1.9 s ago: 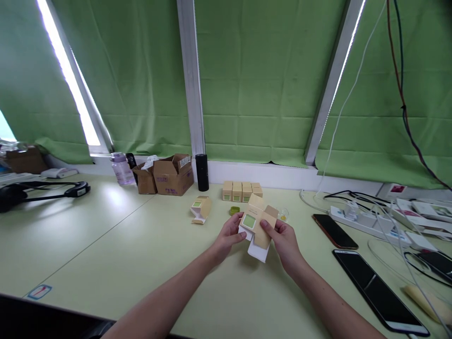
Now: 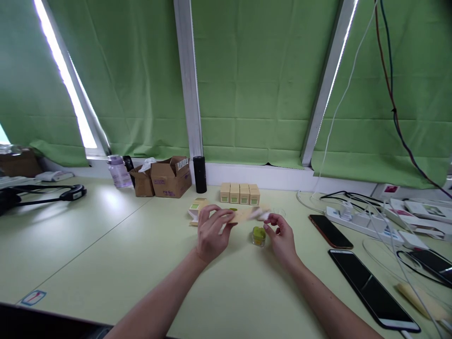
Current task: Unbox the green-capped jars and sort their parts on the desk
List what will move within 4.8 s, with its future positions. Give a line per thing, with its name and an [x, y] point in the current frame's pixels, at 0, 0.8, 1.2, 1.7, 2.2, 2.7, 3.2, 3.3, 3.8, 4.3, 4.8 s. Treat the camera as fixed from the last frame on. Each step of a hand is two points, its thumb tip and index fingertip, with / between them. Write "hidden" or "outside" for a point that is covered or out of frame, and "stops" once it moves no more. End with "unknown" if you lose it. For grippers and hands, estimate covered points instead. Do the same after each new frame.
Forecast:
small tan carton with green label: [242, 216] [212, 208] [214, 208] [214, 207] [210, 209] stops
green jar cap: [258, 233] [258, 233] [258, 233] [258, 233] [259, 233] [260, 223] [263, 219] [262, 219] [252, 225] [250, 225] [248, 227]
clear jar body: [258, 241] [258, 241] [258, 241] [258, 241] [258, 240] [258, 230] [264, 226] [263, 226] [259, 230] [257, 230] [254, 232]
left hand: [232, 221]/[234, 219] [210, 207]/[206, 212] [211, 212]/[207, 202] [212, 216]/[208, 207] [227, 215]/[228, 207] [238, 225]/[243, 219] [241, 223]/[245, 221] [241, 221]/[245, 220] [249, 222]/[248, 218] [247, 220]/[244, 222] [245, 221]/[241, 224]

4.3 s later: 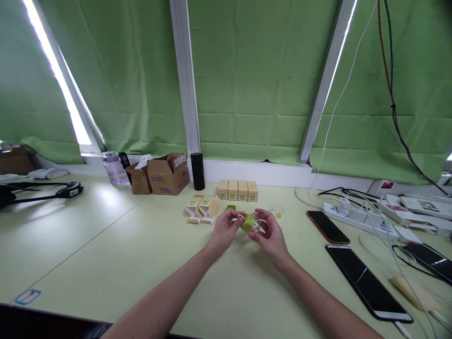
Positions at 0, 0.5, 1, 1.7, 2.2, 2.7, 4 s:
green jar cap: [248, 222] [246, 223] [241, 217] [225, 209] [226, 209] [227, 210] [239, 221]
clear jar body: [255, 227] [252, 228] [257, 221] [269, 211] [287, 211] stops
pale pink jar insert: hidden hidden [248, 219] [232, 210] [231, 210] [232, 211] [244, 222]
left hand: [245, 217]/[242, 219] [242, 218]/[239, 221] [238, 211]/[233, 215] [222, 204]/[219, 212] [223, 205]/[220, 212] [224, 205]/[221, 212] [239, 218]/[235, 222]
right hand: [249, 232]/[256, 212] [246, 232]/[252, 216] [250, 230]/[255, 213] [268, 216]/[272, 203] [294, 215]/[287, 205] [284, 218]/[279, 205] [253, 228]/[241, 217]

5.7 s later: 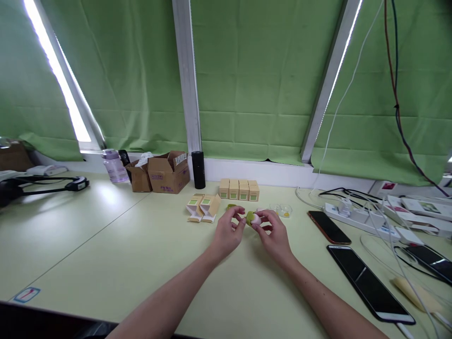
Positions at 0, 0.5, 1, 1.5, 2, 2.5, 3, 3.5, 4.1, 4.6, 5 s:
left hand: [246, 220]/[245, 212] [250, 225]/[251, 216] [248, 226]/[252, 219] [248, 226]/[255, 224] [246, 224]/[253, 224] [245, 231]/[250, 214] [247, 227]/[244, 217] [248, 225]/[250, 213] [248, 223]/[253, 218] stops
right hand: [253, 223]/[255, 216] [254, 227]/[249, 217] [254, 229]/[249, 219] [252, 229]/[247, 221] [252, 228]/[246, 221] [257, 230]/[244, 222] [252, 224]/[252, 216] [256, 225]/[252, 216] [253, 229]/[248, 216] stops

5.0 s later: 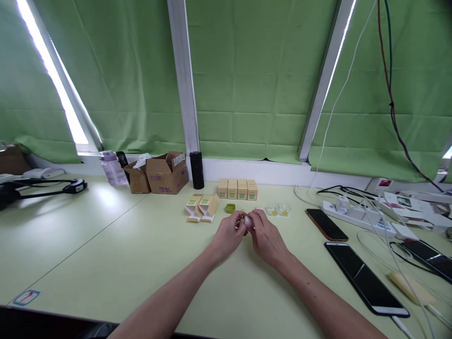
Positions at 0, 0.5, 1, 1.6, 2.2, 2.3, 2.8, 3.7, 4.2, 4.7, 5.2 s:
green jar cap: [243, 219] [244, 221] [245, 218] [239, 211] [237, 210] [237, 210] [238, 210] [236, 210] [235, 208] stops
pale pink jar insert: [249, 221] [251, 221] [252, 219] [270, 208] [269, 207] [271, 207] [269, 211] [268, 208] hidden hidden hidden
pale pink jar insert: [258, 210] [258, 210] [258, 210] [258, 210] [258, 210] [258, 210] [258, 210] [258, 210] [256, 211] [247, 207] [249, 210]
left hand: [244, 221]/[250, 219] [248, 229]/[249, 215] [251, 225]/[250, 215] [241, 216]/[237, 206] [239, 214]/[235, 205] [239, 214]/[234, 205] [239, 214]/[235, 205] [237, 214]/[234, 205] [236, 213]/[232, 203] stops
right hand: [253, 227]/[246, 217] [252, 224]/[249, 216] [252, 220]/[250, 215] [276, 206]/[265, 206] [274, 206]/[268, 203] [272, 208]/[271, 201] [264, 214]/[271, 200] [266, 205]/[261, 199] [260, 209]/[253, 199] [251, 210]/[247, 206] [255, 214]/[251, 205]

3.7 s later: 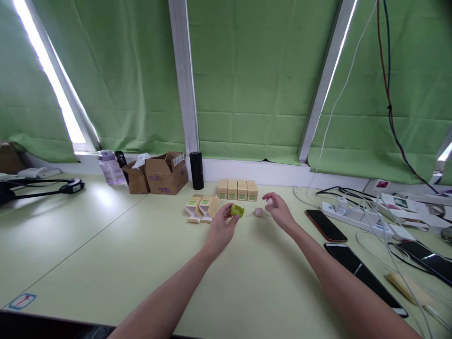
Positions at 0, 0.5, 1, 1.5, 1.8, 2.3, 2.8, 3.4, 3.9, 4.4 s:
green jar cap: [237, 211] [236, 209] [234, 208] [234, 207] [234, 208] [234, 207] [234, 208] [228, 203] [245, 214] [250, 217]
pale pink jar insert: [268, 209] hidden hidden hidden [259, 212] [259, 211] [258, 210] hidden hidden hidden
pale pink jar insert: [258, 212] [257, 211] [248, 208] [250, 211] stops
left hand: [238, 215]/[235, 205] [237, 213]/[233, 204] [235, 212]/[231, 203] [236, 212]/[231, 203] [235, 212]/[231, 203] [236, 212]/[231, 203] [236, 212]/[231, 203] [233, 209]/[225, 201] [248, 221]/[239, 211] [256, 224]/[246, 219]
right hand: [267, 206]/[262, 199] [260, 210]/[254, 200] [252, 211]/[247, 206] [256, 215]/[252, 206] [266, 213]/[259, 204] [263, 214]/[260, 210] [263, 215]/[258, 209] [254, 213]/[252, 209] [250, 223]/[249, 210] [253, 225]/[254, 211]

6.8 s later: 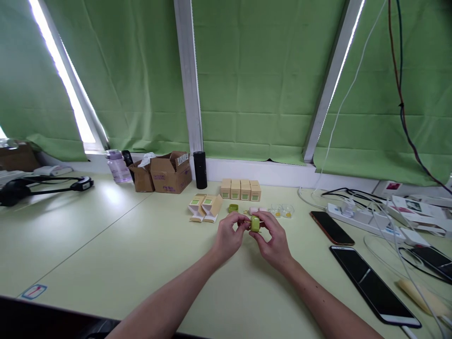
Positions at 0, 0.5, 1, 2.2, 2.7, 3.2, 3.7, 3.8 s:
left hand: [247, 222]/[250, 224] [249, 224]/[248, 212] [248, 227]/[253, 212] [253, 229]/[254, 214] [253, 231]/[257, 218] [252, 229]/[257, 217] stops
right hand: [254, 230]/[251, 214] [255, 225]/[252, 211] [254, 228]/[253, 212] [260, 228]/[252, 220] [261, 224]/[254, 225] stops

